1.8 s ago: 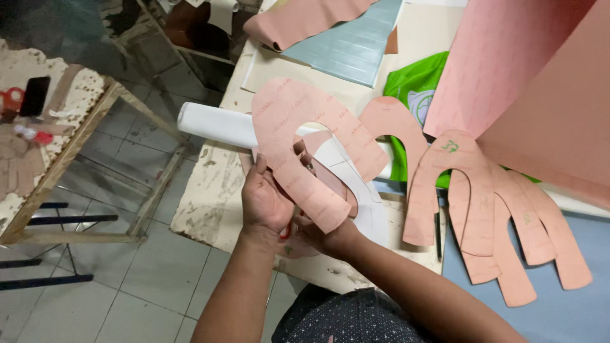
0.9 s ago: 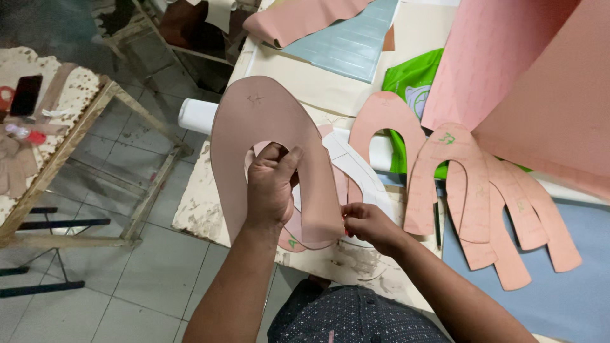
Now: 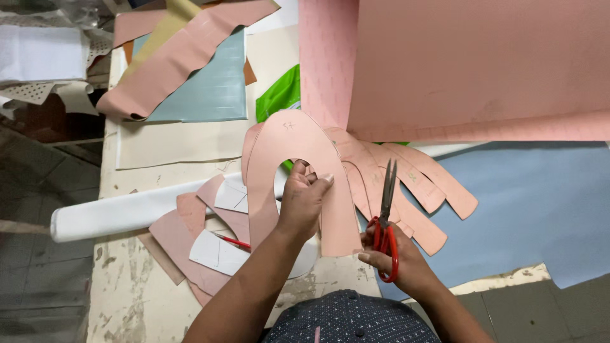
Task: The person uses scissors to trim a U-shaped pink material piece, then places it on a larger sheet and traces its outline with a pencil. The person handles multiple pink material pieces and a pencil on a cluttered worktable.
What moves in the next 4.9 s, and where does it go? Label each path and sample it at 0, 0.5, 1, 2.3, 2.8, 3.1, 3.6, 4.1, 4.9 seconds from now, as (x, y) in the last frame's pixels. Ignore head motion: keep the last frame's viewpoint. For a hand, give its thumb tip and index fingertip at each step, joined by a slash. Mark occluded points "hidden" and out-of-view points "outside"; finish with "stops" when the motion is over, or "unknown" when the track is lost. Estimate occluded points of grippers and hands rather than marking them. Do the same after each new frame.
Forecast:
pink U-shaped pattern piece: (292, 146) (315, 127) (318, 141) (334, 164) (335, 164) (334, 163) (332, 161) (337, 162) (342, 161)
red-handled scissors: (385, 224) (396, 209) (388, 221) (387, 218) (389, 218) (388, 217) (387, 215) (390, 212) (393, 208)
left hand: (329, 177)/(322, 157) (359, 204)/(359, 183) (345, 154)/(352, 157) (363, 174)/(368, 180) (363, 174)/(371, 178) (362, 173)/(370, 178) (361, 172)/(371, 178) (366, 174)/(375, 180) (359, 168)/(371, 178)
right hand: (363, 254)/(369, 235) (367, 234)/(374, 220) (362, 247)/(372, 232) (380, 231)/(374, 218) (382, 231)/(377, 218) (382, 231)/(376, 218) (380, 230)/(374, 219) (383, 226)/(378, 216) (383, 222)/(378, 213)

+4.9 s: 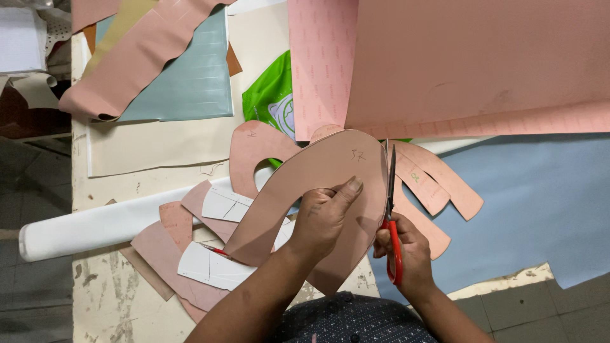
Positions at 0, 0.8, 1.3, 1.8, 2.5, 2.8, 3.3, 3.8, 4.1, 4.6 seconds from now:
pink U-shaped pattern piece: (336, 172) (338, 175) (341, 179) stops
red-handled scissors: (390, 214) (390, 214) (393, 212) (417, 201) (391, 213) stops
left hand: (356, 181)/(369, 191) (357, 187)/(372, 196) (360, 191)/(372, 201) (356, 196)/(366, 205) (357, 195)/(370, 209) (357, 195)/(369, 209) (355, 196)/(365, 208) (357, 199)/(368, 206) (356, 199)/(367, 208) (354, 198)/(361, 208)
right hand: (380, 230)/(374, 218) (382, 230)/(375, 220) (384, 227)/(378, 218) (408, 220)/(397, 205) (383, 227)/(376, 214) (385, 229)/(376, 215) (384, 231)/(378, 217) (385, 228)/(378, 218) (388, 230)/(381, 220) (389, 234)/(383, 220)

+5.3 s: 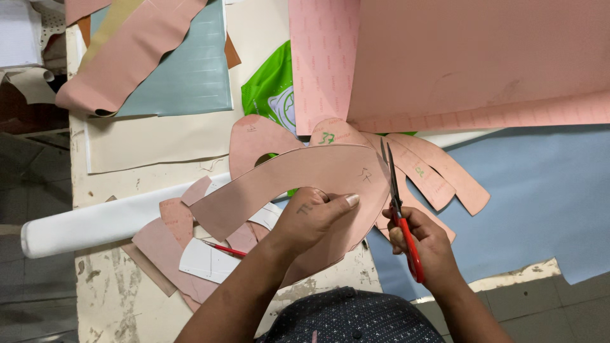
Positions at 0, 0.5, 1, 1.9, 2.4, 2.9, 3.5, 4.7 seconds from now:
left hand: (354, 199)/(362, 204) (351, 200)/(353, 213) (339, 184)/(343, 193) (343, 186)/(350, 184) (337, 181)/(343, 179) (334, 182)/(340, 178) (340, 189)/(347, 187) (340, 194)/(346, 188)

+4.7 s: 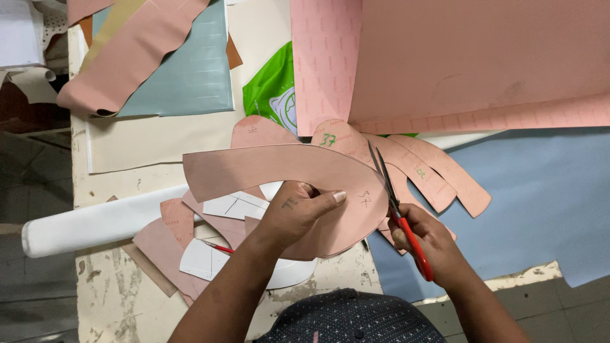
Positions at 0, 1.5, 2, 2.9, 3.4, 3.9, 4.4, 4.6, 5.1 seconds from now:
pink U-shaped pattern piece: (345, 186) (341, 189) (338, 191) (341, 197) (344, 206) (345, 207) (345, 207) (346, 207) (322, 153)
red-handled scissors: (396, 211) (398, 217) (399, 218) (396, 219) (393, 219) (394, 219) (394, 221) (393, 219) (393, 197)
left hand: (341, 195)/(347, 189) (337, 200)/(343, 194) (335, 201)/(335, 205) (337, 209)/(334, 219) (342, 220)/(342, 224) (343, 221)/(347, 219) (341, 223)/(342, 225) (344, 223)/(347, 223) (326, 170)/(331, 179)
right hand: (392, 231)/(385, 218) (399, 238)/(391, 225) (401, 243)/(397, 230) (399, 243)/(393, 234) (394, 243)/(391, 232) (396, 242)/(395, 235) (394, 242)/(389, 232) (395, 240)/(395, 235) (371, 225)/(374, 202)

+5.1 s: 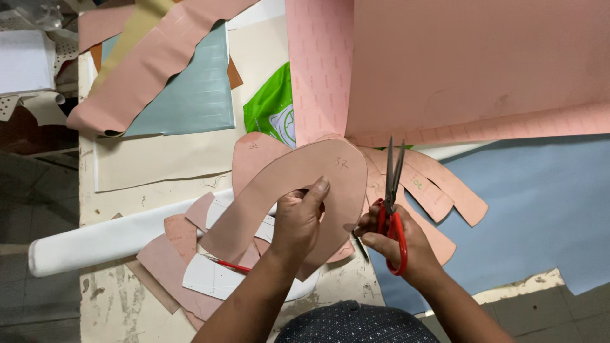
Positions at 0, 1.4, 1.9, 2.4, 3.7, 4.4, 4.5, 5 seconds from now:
pink U-shaped pattern piece: (319, 167) (322, 159) (339, 149) (327, 134) (339, 221) (337, 226) (337, 226) (279, 192)
red-handled scissors: (390, 208) (399, 200) (425, 191) (421, 195) (418, 189) (410, 196) (410, 196) (432, 196)
left hand: (324, 183)/(329, 192) (351, 213)/(336, 186) (293, 208)/(297, 190) (286, 205)/(293, 182) (309, 210)/(313, 198) (305, 214)/(309, 204) (305, 215)/(310, 206) (311, 231)/(312, 208)
right hand: (370, 236)/(372, 213) (375, 223)/(382, 204) (397, 215)/(398, 198) (397, 217)/(401, 197) (390, 209)/(396, 192) (384, 216)/(386, 199) (384, 216)/(386, 200) (404, 207)/(403, 196)

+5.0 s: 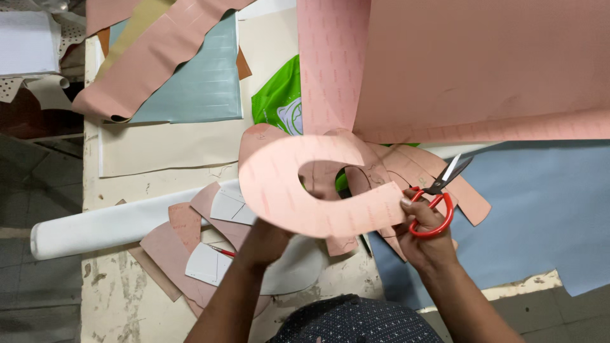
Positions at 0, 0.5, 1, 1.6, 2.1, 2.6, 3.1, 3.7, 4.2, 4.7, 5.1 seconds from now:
pink U-shaped pattern piece: (283, 183) (262, 111) (317, 120) (323, 181) (303, 179) (290, 188) (296, 208) (306, 197) (305, 204) (308, 197) (308, 194)
red-handled scissors: (436, 192) (395, 187) stops
left hand: (314, 222)/(316, 200) (292, 192)/(290, 177) (302, 196)/(307, 181) (333, 225)/(343, 191) (322, 196)/(316, 168) (333, 208)/(330, 184) (335, 215)/(330, 196) (342, 200)/(344, 188) (343, 205)/(340, 190) (313, 202)/(308, 184) (312, 200)/(305, 183)
right hand: (406, 203)/(406, 192) (387, 207)/(411, 198) (380, 201)/(397, 170) (376, 231)/(353, 210) (359, 217)/(371, 183) (364, 212)/(369, 197) (373, 219)/(370, 212) (389, 209)/(379, 205) (391, 215)/(383, 211) (398, 217)/(391, 212) (397, 216)/(391, 212)

